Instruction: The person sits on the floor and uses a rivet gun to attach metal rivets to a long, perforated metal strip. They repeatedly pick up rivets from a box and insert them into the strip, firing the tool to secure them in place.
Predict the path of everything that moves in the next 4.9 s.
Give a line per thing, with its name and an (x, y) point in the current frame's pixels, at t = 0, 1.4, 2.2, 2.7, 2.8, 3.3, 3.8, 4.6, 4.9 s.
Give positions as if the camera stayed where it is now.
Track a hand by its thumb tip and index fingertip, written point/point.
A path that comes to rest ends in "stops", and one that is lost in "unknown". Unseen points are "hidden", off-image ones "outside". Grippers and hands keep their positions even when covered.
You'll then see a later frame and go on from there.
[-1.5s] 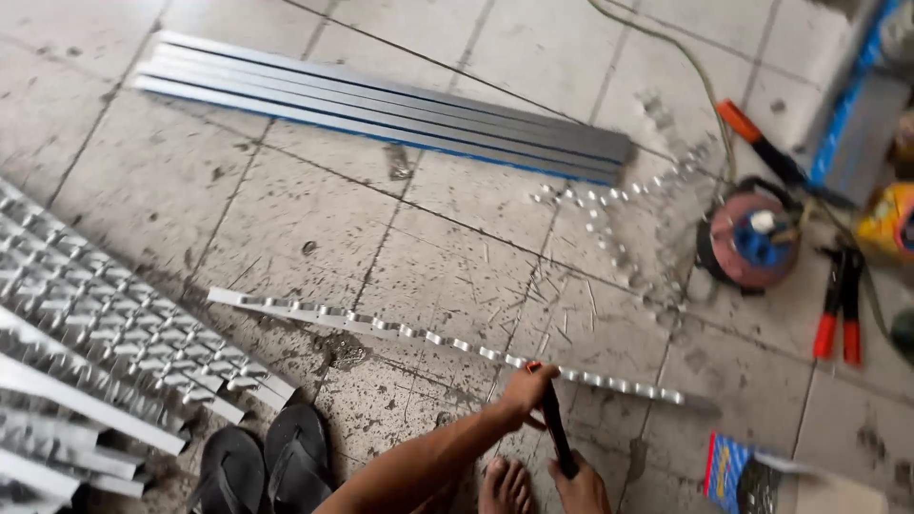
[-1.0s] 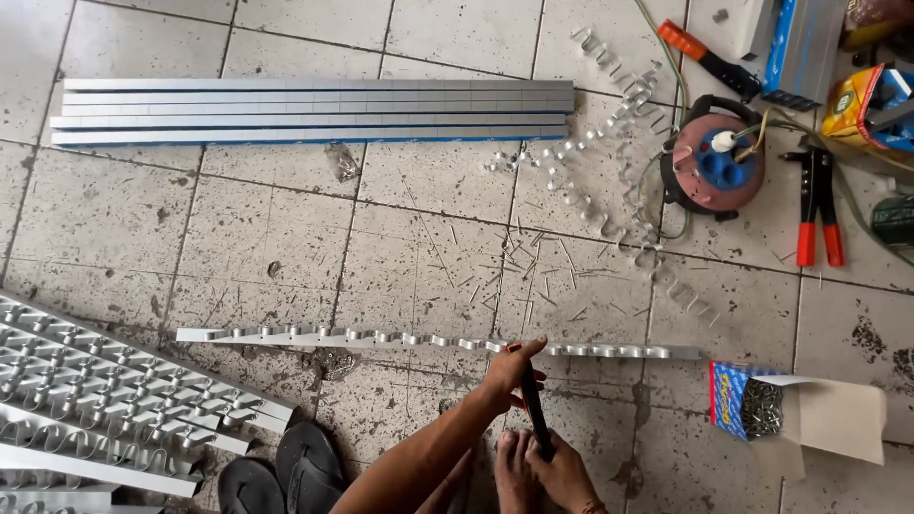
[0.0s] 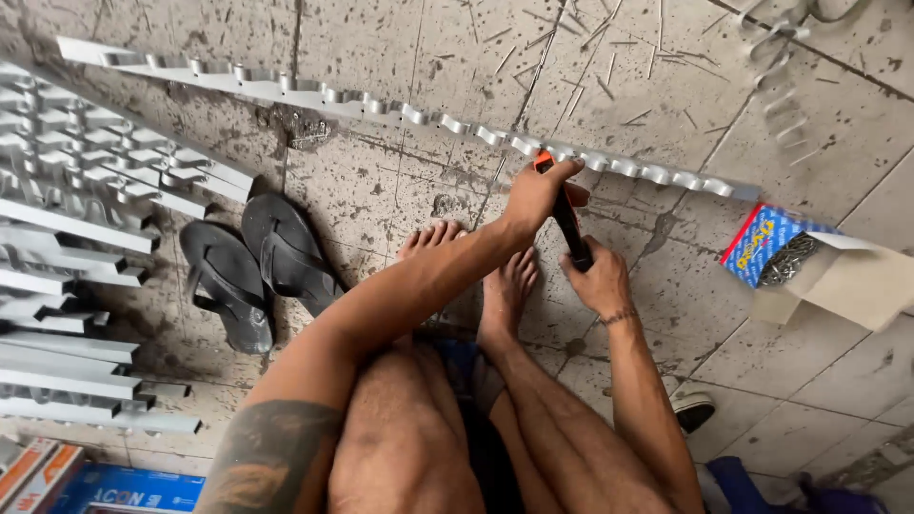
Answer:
orange and black rivet gun: (563, 208) (567, 212) (549, 227) (566, 231) (559, 221) (551, 224) (577, 244) (571, 214) (573, 216)
left hand: (585, 168)/(566, 179) (585, 155)/(571, 178) (579, 139)/(584, 185) (572, 141)/(576, 179) (573, 135)/(581, 179) (598, 156)/(577, 187) (597, 165)/(582, 201) (592, 161)/(574, 185) (596, 172)/(570, 174)
right hand: (564, 258)/(575, 257) (557, 253)/(564, 270) (510, 263)/(512, 285) (540, 291)/(551, 294) (517, 266)/(526, 279) (519, 262)/(525, 291) (564, 297)/(576, 272) (549, 262)/(558, 262) (554, 253)/(554, 260)

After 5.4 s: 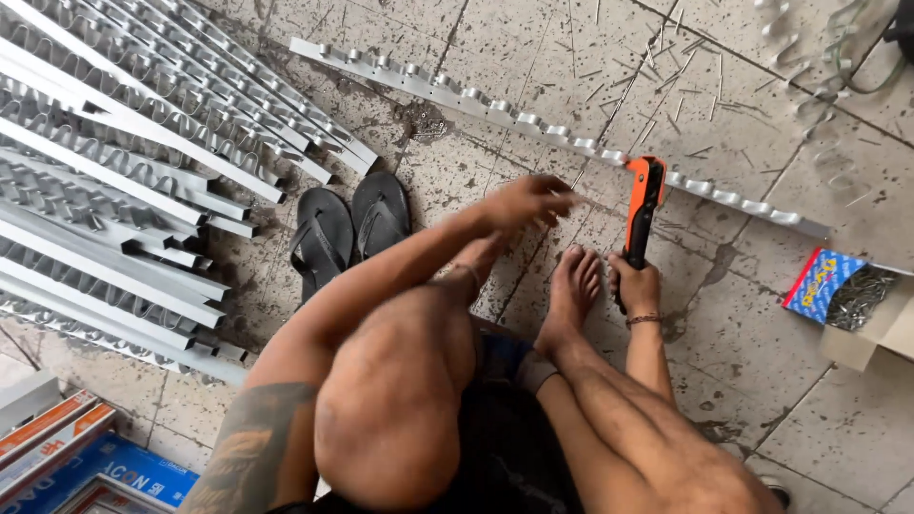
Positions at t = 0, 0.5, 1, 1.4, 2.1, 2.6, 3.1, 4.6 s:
orange and black rivet gun: (638, 226) (639, 230) (618, 224) (599, 217) (594, 213) (605, 205) (613, 206) (621, 220)
left hand: (576, 200)/(569, 195) (374, 75)/(392, 70) (640, 230)/(590, 219) (629, 146)/(628, 185) (618, 139)/(622, 181) (601, 131)/(628, 163) (628, 143)/(629, 178) (625, 155)/(632, 164)
right hand: (611, 259)/(609, 261) (612, 261)/(608, 283) (584, 256)/(577, 264) (564, 258)/(554, 261) (569, 253)/(568, 271) (590, 260)/(606, 240) (602, 250)/(607, 254) (618, 271)/(641, 240)

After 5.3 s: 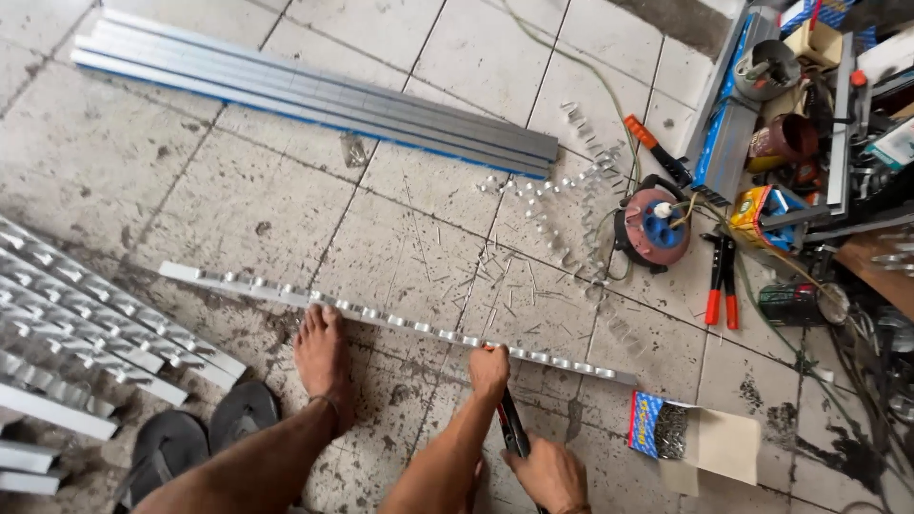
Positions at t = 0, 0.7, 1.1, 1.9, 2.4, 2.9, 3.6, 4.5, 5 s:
orange and black rivet gun: (508, 414) (509, 403) (510, 401) (507, 405) (525, 406) (510, 406) (513, 410) (512, 411) (527, 399)
left hand: (498, 353)/(502, 361) (502, 352)/(505, 359) (501, 348)/(505, 353) (502, 353)/(506, 359) (501, 347)/(505, 351) (504, 354)/(509, 359) (508, 353)/(512, 360) (507, 352)/(507, 359) (525, 343)/(530, 362)
right hand: (508, 454)/(526, 457) (504, 435)/(511, 444) (506, 443)/(514, 433) (502, 447)/(532, 412) (537, 457)/(551, 464) (505, 438)/(514, 449) (515, 451)/(522, 463) (503, 440)/(505, 452) (519, 441)/(524, 457)

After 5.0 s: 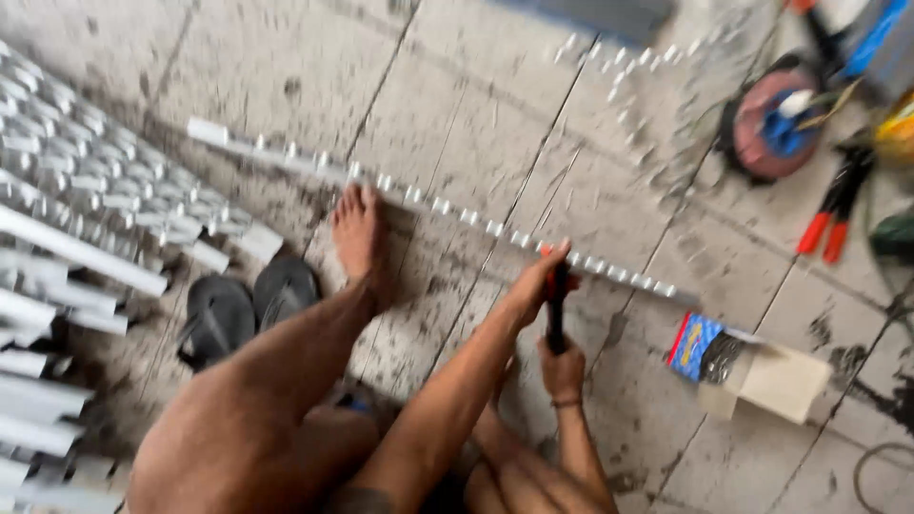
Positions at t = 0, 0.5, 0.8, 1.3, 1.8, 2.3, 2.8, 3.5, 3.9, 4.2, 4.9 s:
orange and black rivet gun: (556, 303) (553, 322) (552, 323) (549, 318) (550, 316) (562, 316) (562, 324) (533, 336) (541, 341) (553, 343) (557, 345)
small metal rivet: hidden hidden hidden hidden hidden hidden hidden (668, 377) (610, 322) (610, 310) (603, 309)
left hand: (564, 246)/(565, 264) (563, 250)/(570, 293) (572, 251)/(572, 287) (550, 244)/(557, 249) (553, 229)/(557, 264) (573, 276)/(571, 313) (598, 295)/(572, 334) (588, 309)/(560, 340) (594, 326)/(562, 353) (592, 335)/(566, 363) (591, 341)/(574, 361)
right hand: (540, 341)/(543, 356) (528, 383)/(528, 398) (512, 370)/(515, 384) (510, 366)/(509, 388) (507, 372)/(507, 393) (704, 359)/(707, 351) (674, 343)/(674, 345) (666, 393)/(668, 382) (626, 336)/(622, 327) (606, 319)/(609, 313) (608, 307)/(602, 308)

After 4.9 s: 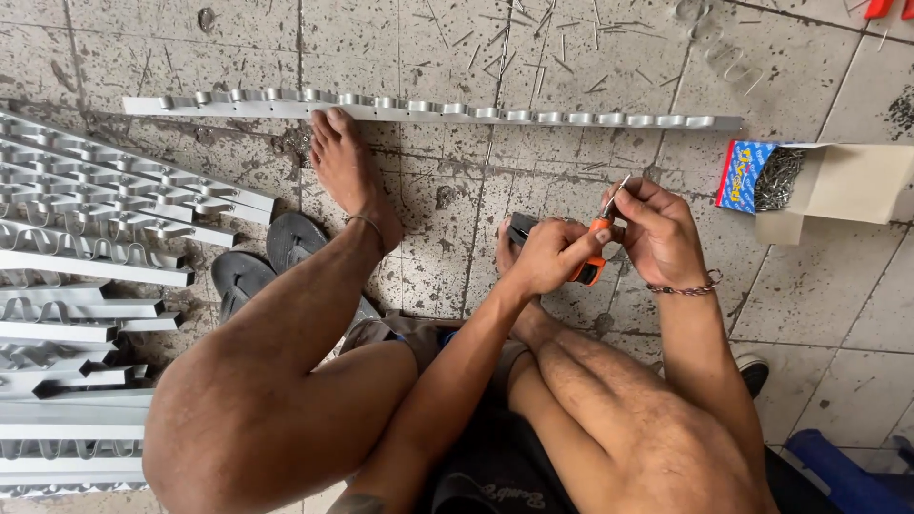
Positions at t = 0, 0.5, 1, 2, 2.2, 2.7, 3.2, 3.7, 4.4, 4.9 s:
orange and black rivet gun: (566, 251) (571, 252) (559, 268) (547, 201) (569, 227) (572, 217) (529, 171) (530, 171) (554, 192) (554, 192)
long metal strip with wavy band: (436, 111) (436, 111) (436, 111) (436, 111) (436, 111) (440, 110) (426, 111) (415, 110) (467, 124) (493, 127)
small metal rivet: (617, 194) (615, 194) (615, 218) hidden hidden hidden hidden hidden hidden hidden
left hand: (603, 239)/(591, 263) (609, 236)/(598, 246) (627, 239)/(631, 196) (497, 137)/(499, 122) (541, 147)/(538, 137) (463, 125)/(472, 105) (475, 111)/(479, 109) (484, 112)/(479, 113) (484, 131)/(487, 127) (477, 143)/(485, 131)
right hand: (623, 191)/(616, 194) (617, 195)/(615, 203) (621, 221)/(615, 229) (543, 257)/(552, 229) (548, 247)/(557, 229) (556, 223)/(556, 203) (519, 173)/(525, 161) (510, 171)/(527, 157) (542, 188)/(554, 177) (545, 184)/(555, 179)

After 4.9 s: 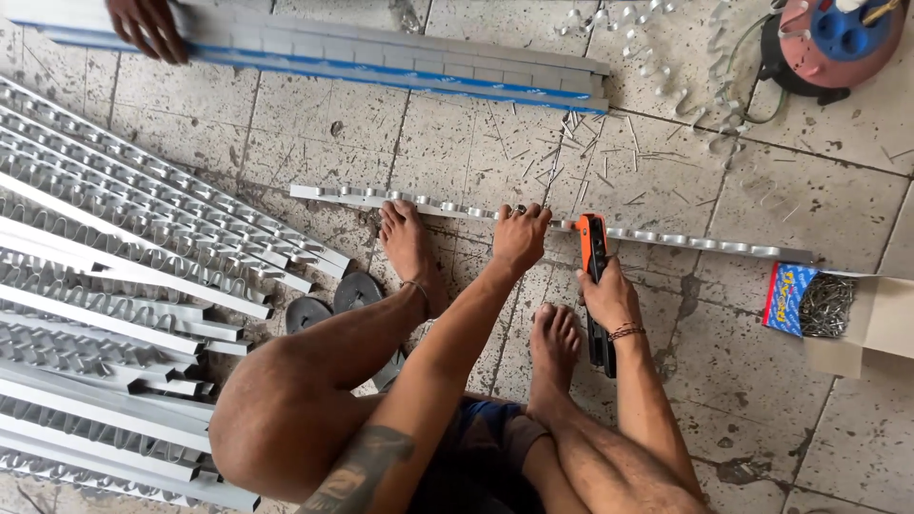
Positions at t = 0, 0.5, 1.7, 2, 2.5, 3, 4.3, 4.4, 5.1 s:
orange and black rivet gun: (596, 283) (587, 280) (594, 287) (583, 281) (588, 283) (587, 279) (579, 273) (575, 278) (582, 273)
long metal strip with wavy band: (546, 221) (527, 221) stops
left hand: (531, 233)/(539, 224) (606, 223)/(594, 241) (588, 220)/(602, 253) (578, 214)/(600, 246) (581, 218)/(602, 249) (572, 219)/(599, 246) (572, 217)/(596, 243) (573, 219)/(596, 246) (579, 218)/(598, 246)
right hand: (587, 274)/(597, 272) (579, 283)/(586, 278) (597, 332)/(606, 345) (567, 322)/(569, 338) (578, 316)/(582, 331) (577, 320)/(589, 325) (561, 307)/(572, 323) (562, 308)/(570, 323) (566, 318)/(573, 331)

